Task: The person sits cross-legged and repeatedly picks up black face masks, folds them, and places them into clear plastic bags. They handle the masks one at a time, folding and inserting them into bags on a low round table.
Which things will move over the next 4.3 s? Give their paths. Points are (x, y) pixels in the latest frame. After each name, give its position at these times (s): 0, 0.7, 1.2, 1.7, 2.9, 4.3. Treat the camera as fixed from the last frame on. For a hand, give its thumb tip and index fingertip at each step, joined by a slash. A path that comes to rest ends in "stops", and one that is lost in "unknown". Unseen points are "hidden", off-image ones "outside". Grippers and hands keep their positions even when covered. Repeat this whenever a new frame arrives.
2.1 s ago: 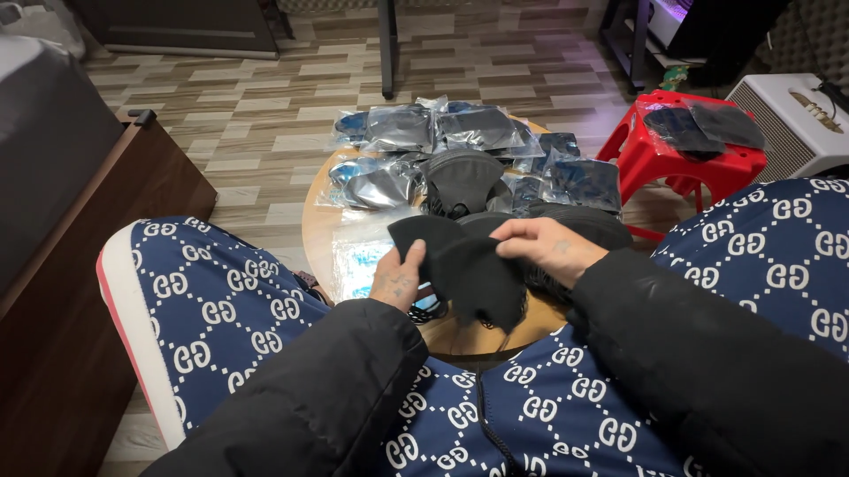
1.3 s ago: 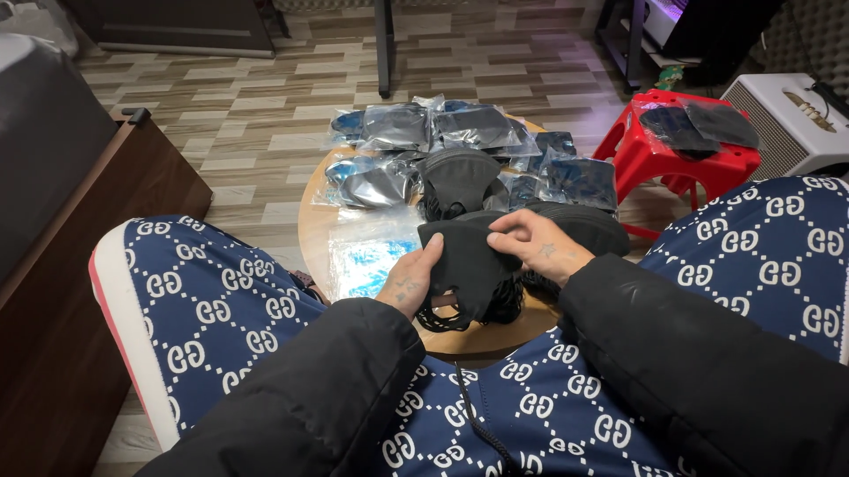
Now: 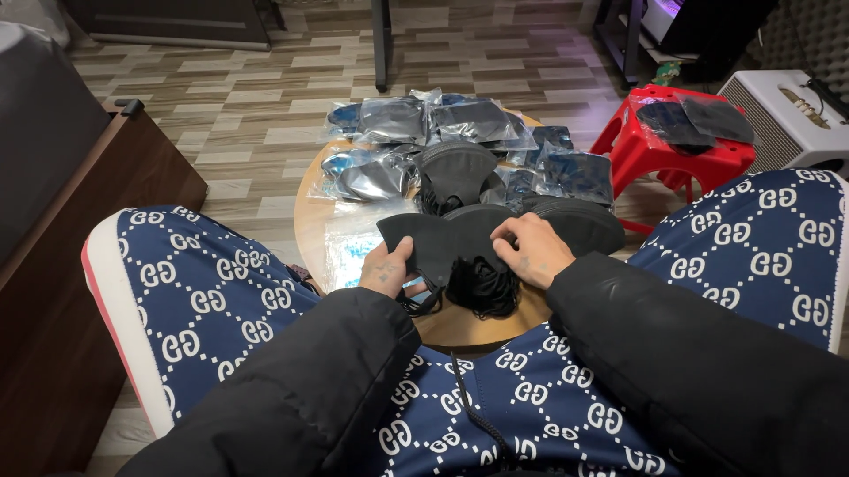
bunch of black face masks: (419, 245) (425, 247) (407, 236) (436, 264) (463, 246) (408, 238)
black face mask: (478, 232) (482, 233) (496, 236) (460, 246) (463, 242) hidden
left hand: (417, 237)/(406, 240) (417, 238)/(406, 240) (399, 230)/(389, 235) (456, 235)/(454, 237) (434, 211)/(444, 222) (398, 231)/(388, 233)
right hand: (495, 243)/(494, 239) (499, 251)/(500, 240) (533, 218)/(526, 210) (489, 237)/(494, 232) (472, 218)/(472, 230) (526, 211)/(523, 202)

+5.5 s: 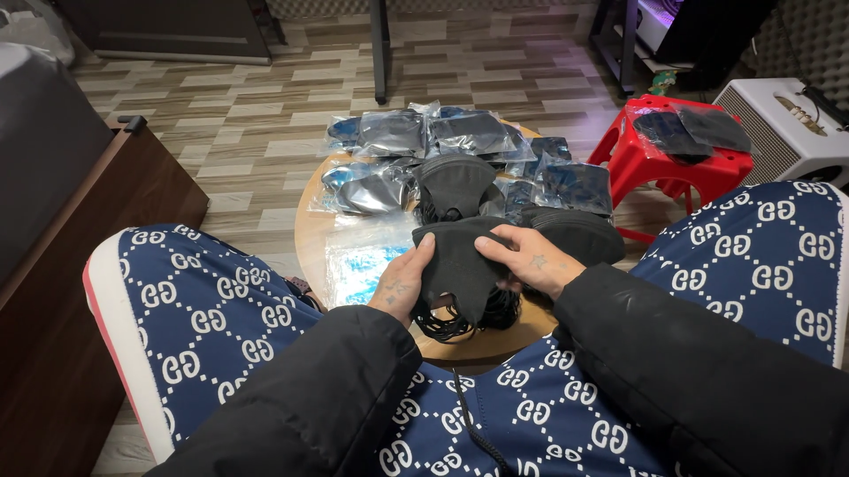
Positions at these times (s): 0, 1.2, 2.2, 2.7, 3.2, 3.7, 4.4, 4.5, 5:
bunch of black face masks: (459, 262) (425, 259) (408, 250) (436, 274) (457, 266) (464, 257) (416, 256) (420, 258) (426, 259)
black face mask: hidden (478, 241) (493, 240) (451, 255) (459, 260) hidden hidden hidden hidden
left hand: (440, 230)/(443, 242) (420, 255)/(410, 262) (398, 248)/(389, 256) (443, 247)/(443, 252) (446, 235)/(443, 250) (412, 219)/(431, 207) (411, 249)/(404, 259) (414, 249)/(406, 258) (422, 248)/(408, 254)
right hand: (478, 240)/(480, 248) (492, 251)/(495, 250) (534, 220)/(528, 213) (484, 243)/(488, 240) (482, 241)/(485, 233) (480, 231)/(480, 251) (488, 251)/(491, 250) (488, 257)/(491, 253) (501, 248)/(504, 240)

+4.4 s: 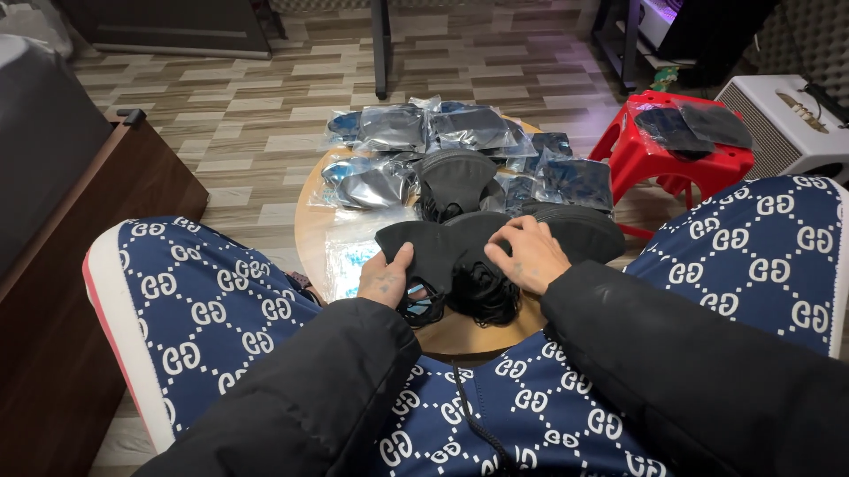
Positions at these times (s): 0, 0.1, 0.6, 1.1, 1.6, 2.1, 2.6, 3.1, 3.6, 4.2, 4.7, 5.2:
bunch of black face masks: (417, 252) (420, 253) (427, 254) (406, 246) (433, 269) (457, 256) (462, 254) (456, 252) (418, 251) (412, 247) (422, 268) (453, 256)
black face mask: (474, 236) (474, 236) (481, 239) (488, 246) (453, 252) (458, 250) hidden hidden hidden hidden hidden hidden
black face mask: hidden hidden hidden hidden hidden hidden hidden hidden (476, 237) (490, 233) (444, 248) (455, 249)
left hand: (412, 245)/(404, 254) (415, 244)/(407, 253) (422, 243)/(409, 249) (404, 235)/(392, 243) (447, 237)/(446, 249) (436, 222)/(441, 235) (409, 213)/(432, 207) (453, 233)/(447, 235) (420, 245)/(412, 253) (414, 241)/(403, 249) (439, 242)/(436, 242) (424, 214)/(439, 236)
right hand: (489, 246)/(492, 246) (489, 253)/(492, 249) (501, 244)/(504, 236) (516, 229)/(511, 223) (484, 239)/(489, 233) (481, 227)/(480, 242) (481, 227)/(478, 246) (471, 220)/(472, 235) (491, 250)/(494, 248) (521, 215)/(516, 202) (478, 234)/(476, 223) (482, 230)/(492, 221)

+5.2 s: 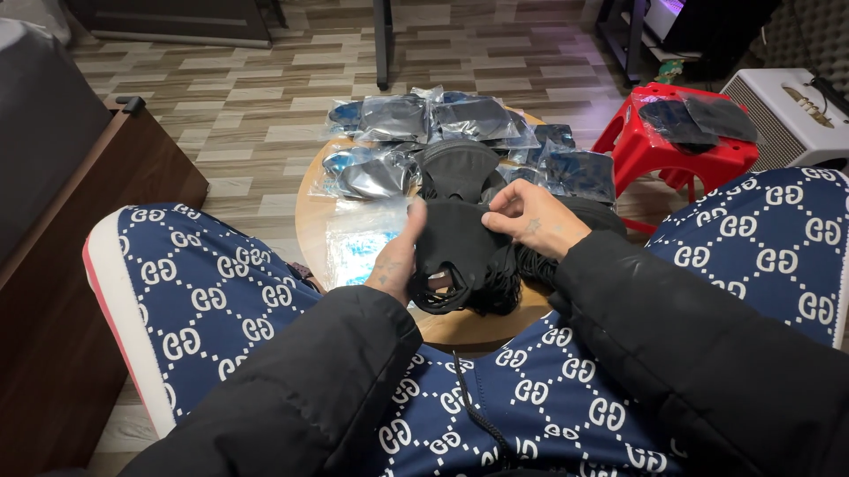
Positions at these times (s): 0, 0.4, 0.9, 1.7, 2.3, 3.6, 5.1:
bunch of black face masks: (455, 245) (460, 238) (471, 245) (489, 218) (488, 214) (504, 217) (463, 202)
clear plastic bag: (361, 253) (361, 253) (361, 253) (361, 253) (398, 251) (464, 245) (464, 177)
left hand: (427, 201)/(441, 225) (412, 194)/(429, 191) (440, 224)/(433, 205) (427, 258)/(410, 249) (379, 253)/(354, 244) (471, 247)/(460, 232) (461, 207)/(448, 195)
right hand: (485, 220)/(495, 211) (481, 209)/(482, 226) (478, 211)/(483, 226) (497, 212)/(500, 213) (495, 210)/(498, 209) (493, 213)/(480, 200) (483, 209)/(489, 216)

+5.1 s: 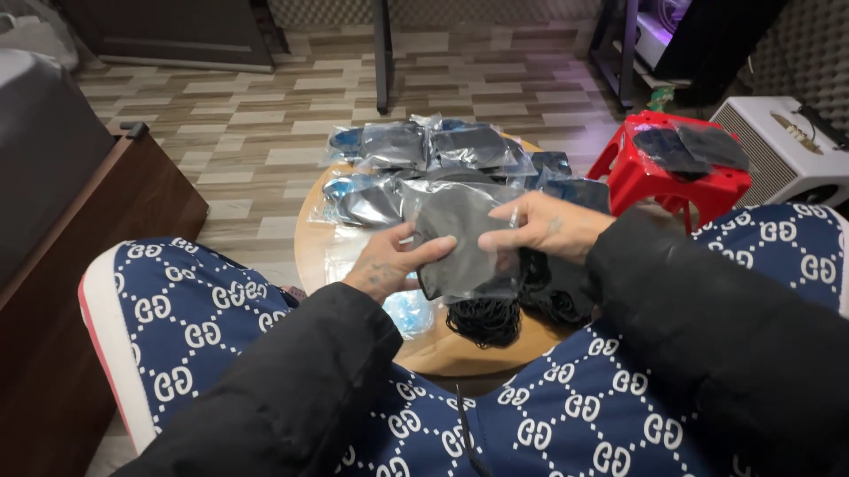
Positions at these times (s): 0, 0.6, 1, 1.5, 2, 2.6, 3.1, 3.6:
bunch of black face masks: (460, 238) (415, 217) (432, 231) (423, 232) (433, 218) (488, 190) hidden hidden
clear plastic bag: (460, 241) (427, 214) (432, 228) (432, 226) (431, 211) (488, 182) hidden hidden
left hand: (458, 245)/(445, 231) (414, 215)/(400, 219) (431, 227)/(417, 231) (421, 229)/(408, 235) (431, 213)/(424, 217) (477, 228)/(476, 222) (434, 242)/(434, 240) (440, 250)/(442, 252)
right hand: (480, 245)/(486, 251) (525, 202)/(526, 205) (477, 220)/(473, 221) (486, 230)/(487, 227) (468, 245)/(466, 248) (514, 216)/(516, 220) unknown

